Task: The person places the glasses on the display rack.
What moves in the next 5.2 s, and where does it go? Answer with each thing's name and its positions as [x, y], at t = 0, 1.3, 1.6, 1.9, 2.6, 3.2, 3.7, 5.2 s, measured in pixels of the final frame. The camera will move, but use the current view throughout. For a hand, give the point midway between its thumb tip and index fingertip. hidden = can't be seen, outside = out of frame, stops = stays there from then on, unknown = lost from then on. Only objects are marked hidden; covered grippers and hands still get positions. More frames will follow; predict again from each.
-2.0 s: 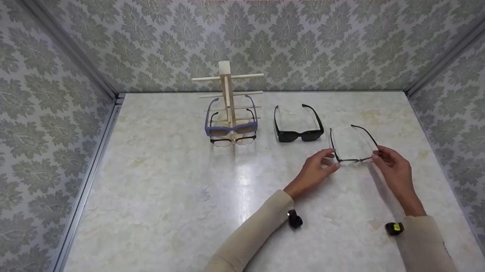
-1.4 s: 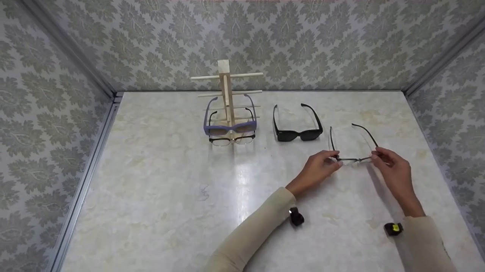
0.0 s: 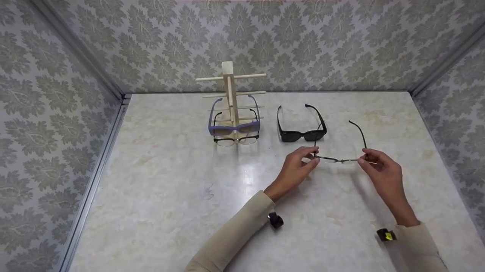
thin black-framed clear eyeglasses: [339, 159] [313, 161] [305, 161] [300, 160] [289, 159] [282, 156] [276, 154] [259, 150]
left hand: [315, 152] [289, 150] [283, 149] [277, 149] [265, 147] [256, 145] [251, 144] [231, 141]
right hand: [355, 154] [328, 155] [321, 156] [316, 155] [306, 154] [299, 150] [296, 148] [280, 142]

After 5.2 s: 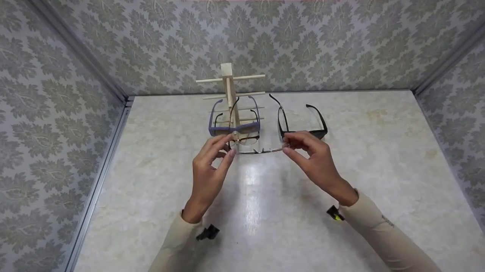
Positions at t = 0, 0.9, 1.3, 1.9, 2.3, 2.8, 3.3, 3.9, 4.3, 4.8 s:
thin black-framed clear eyeglasses: [258, 150] [247, 145] [243, 141] [240, 139] [237, 134] [234, 128] [233, 122] [231, 115] stops
left hand: [230, 142] [216, 134] [213, 131] [209, 127] [207, 123] [204, 117] [202, 110] [201, 103] stops
right hand: [279, 142] [269, 137] [266, 133] [262, 129] [259, 125] [256, 122] [254, 113] [252, 106] stops

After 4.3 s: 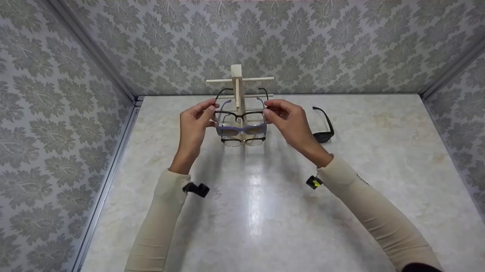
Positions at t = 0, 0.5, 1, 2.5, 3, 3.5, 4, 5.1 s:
left hand: [211, 102] [212, 103] [212, 105] [208, 126] [226, 144] [239, 150] [252, 151] [280, 145]
right hand: [259, 107] [259, 107] [259, 108] [281, 109] [292, 120] [304, 129] [318, 132] [328, 135]

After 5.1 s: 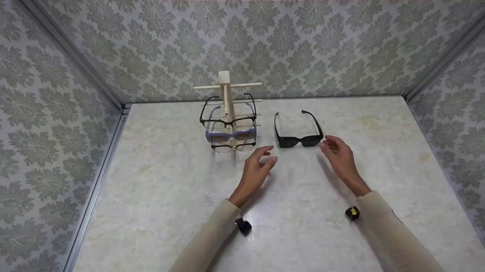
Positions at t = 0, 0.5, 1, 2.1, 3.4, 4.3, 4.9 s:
left hand: [271, 150] [274, 142] [275, 138] [276, 133] [276, 130] [273, 127] [274, 122]
right hand: [318, 138] [316, 134] [315, 133] [314, 130] [318, 132] [319, 130] [324, 124]

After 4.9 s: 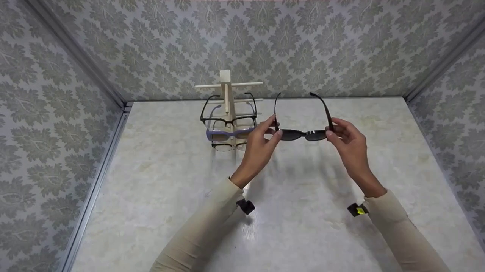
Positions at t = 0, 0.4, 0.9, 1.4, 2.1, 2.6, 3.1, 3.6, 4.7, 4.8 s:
black sunglasses: [304, 134] [305, 130] [304, 126] [304, 122] [299, 117] [290, 113] [284, 111] [273, 104] [237, 101] [233, 102]
left hand: [275, 121] [274, 118] [272, 113] [269, 109] [263, 102] [254, 98] [245, 94] [232, 86] [196, 85] [193, 86]
right hand: [323, 124] [325, 120] [327, 117] [327, 111] [325, 106] [317, 103] [312, 100] [304, 92] [268, 89] [264, 89]

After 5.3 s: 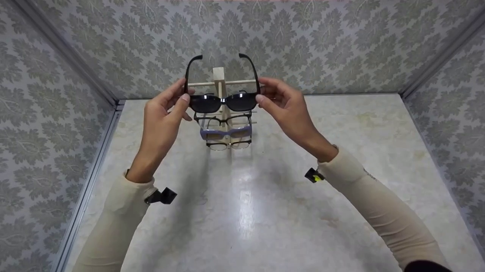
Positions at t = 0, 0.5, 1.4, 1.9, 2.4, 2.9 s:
left hand: [182, 86] [181, 87] [183, 89] [183, 90] [183, 91] [175, 101]
right hand: [254, 89] [252, 89] [250, 91] [248, 93] [248, 92] [261, 101]

